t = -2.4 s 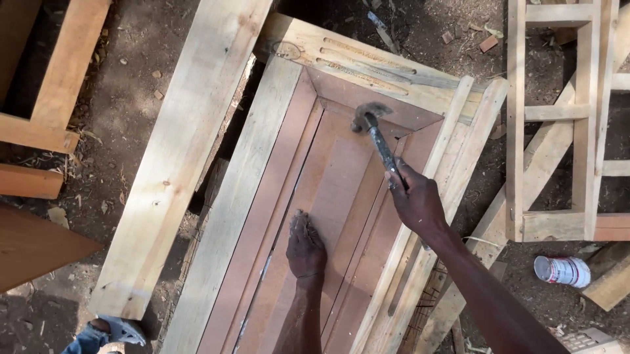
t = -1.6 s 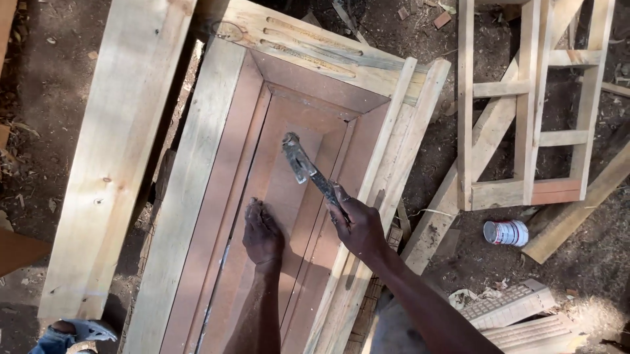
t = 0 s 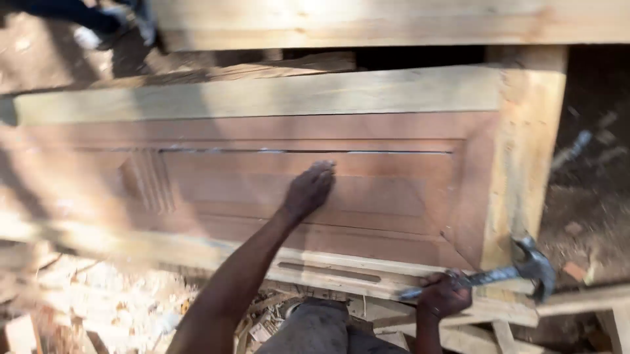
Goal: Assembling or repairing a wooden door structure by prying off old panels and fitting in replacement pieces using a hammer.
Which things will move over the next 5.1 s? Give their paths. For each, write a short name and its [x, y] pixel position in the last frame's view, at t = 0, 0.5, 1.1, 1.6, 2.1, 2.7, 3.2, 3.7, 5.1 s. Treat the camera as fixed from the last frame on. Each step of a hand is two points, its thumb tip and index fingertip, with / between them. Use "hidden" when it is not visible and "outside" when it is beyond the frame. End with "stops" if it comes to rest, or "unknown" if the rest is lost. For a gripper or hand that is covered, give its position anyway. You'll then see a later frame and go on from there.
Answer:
metal claw hammer: [497, 275] [506, 265] [518, 250] [480, 256] stops
large brown door panel: [305, 192] [305, 192] [305, 192] [305, 192] [281, 184] [265, 234] [296, 246] [282, 284] [266, 272]
long glue-smeared wood strip: hidden hidden hidden hidden hidden hidden [227, 206] [179, 245] [191, 251]
short glue-smeared wood piece: hidden hidden hidden hidden hidden hidden hidden [139, 223] [163, 215]
left hand: [331, 176]/[335, 172] [231, 223]/[229, 217] [228, 229]/[227, 223] [233, 222]/[233, 221] [240, 221]/[238, 221] [222, 236]/[232, 237] [212, 235]/[234, 226] [224, 277]/[242, 265] [222, 298]/[243, 265]

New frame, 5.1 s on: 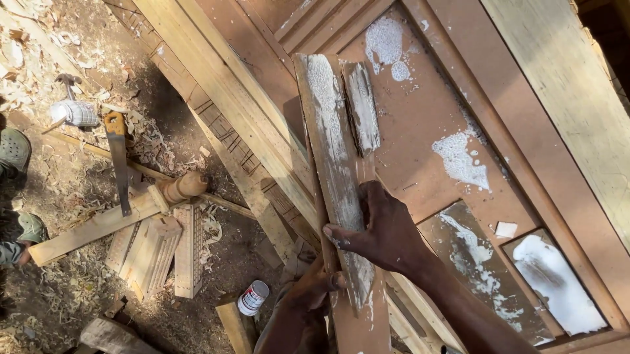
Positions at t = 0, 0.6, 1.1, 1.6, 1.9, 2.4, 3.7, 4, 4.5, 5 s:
large brown door panel: [349, 246] [355, 223] [328, 234] [326, 233] [323, 212] [316, 214] [332, 208] [298, 228] [303, 243] [302, 244]
long glue-smeared wood strip: [337, 177] [420, 171] [443, 125] [431, 105] [431, 105] [431, 105] [431, 105] [431, 105] [431, 105] [433, 99]
short glue-smeared wood piece: [362, 108] [362, 108] [362, 108] [312, 114] [312, 103] [308, 103] hidden [339, 85] [350, 94] [355, 91]
left hand: [346, 276]/[356, 235] [350, 268]/[353, 259] [318, 263]/[318, 264] [321, 267]/[323, 260] [320, 250]/[321, 228] [322, 235]/[324, 240] [331, 235]/[327, 235] [301, 258]/[299, 263] [305, 266]/[302, 275] [311, 272]/[304, 270]
right hand: [327, 232]/[364, 208] [451, 232]/[441, 192] [473, 137]/[463, 151] [322, 160]/[356, 113] [314, 148]/[348, 133] [305, 147]/[343, 118] unknown

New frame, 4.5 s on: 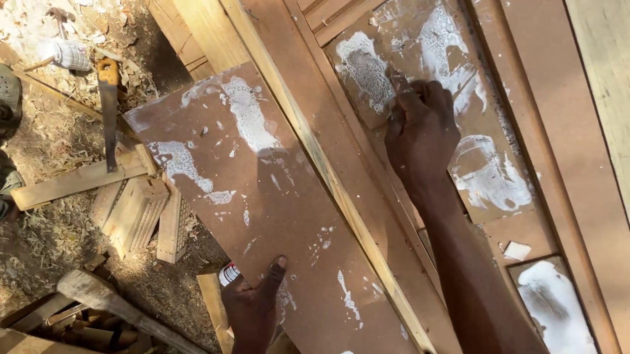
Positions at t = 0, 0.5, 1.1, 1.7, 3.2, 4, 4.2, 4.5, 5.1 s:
metal claw hammer: outside outside outside outside outside outside outside outside [479, 201]
large brown door panel: [285, 236] [284, 236] [280, 251] [291, 256] [285, 255] [268, 254] [274, 262] [281, 283] [283, 283]
long glue-smeared wood strip: [463, 108] [459, 95] [471, 85] [463, 100] stops
left hand: [284, 261]/[280, 270] [289, 269]/[282, 265] [283, 280]/[280, 286] [290, 279]/[284, 284] [291, 282]/[285, 290] [276, 303]/[271, 298] [273, 305]/[268, 286] [273, 308]/[269, 308] [266, 309]/[259, 280]
right hand: [403, 108]/[395, 99] [430, 156]/[511, 109] [427, 134]/[507, 113] [398, 106]/[404, 85] [393, 130]/[410, 83] [510, 350]/outside outside outside [460, 231]/[442, 235]

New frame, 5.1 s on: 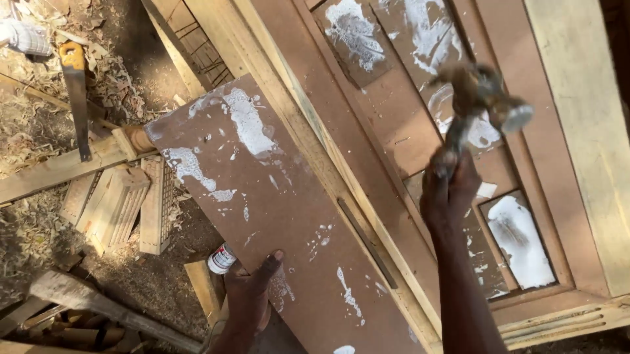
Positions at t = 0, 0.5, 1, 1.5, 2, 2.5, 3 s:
metal claw hammer: [463, 123] [398, 40] [366, 46] [372, 46] [503, 254] [495, 307] [495, 307]
large brown door panel: [290, 236] [281, 224] [285, 219] [314, 240] [313, 261] [288, 260] outside
left hand: [278, 257]/[266, 237] [278, 258]/[274, 247] [283, 256]/[279, 251] [308, 273]/[311, 275] [305, 268]/[292, 251] [259, 285]/[251, 271] outside/[136, 341]
right hand: [446, 161]/[430, 172] [396, 79]/[380, 82] [369, 62]/[373, 76] [375, 71]/[378, 74] [494, 270]/[491, 271] outside unknown

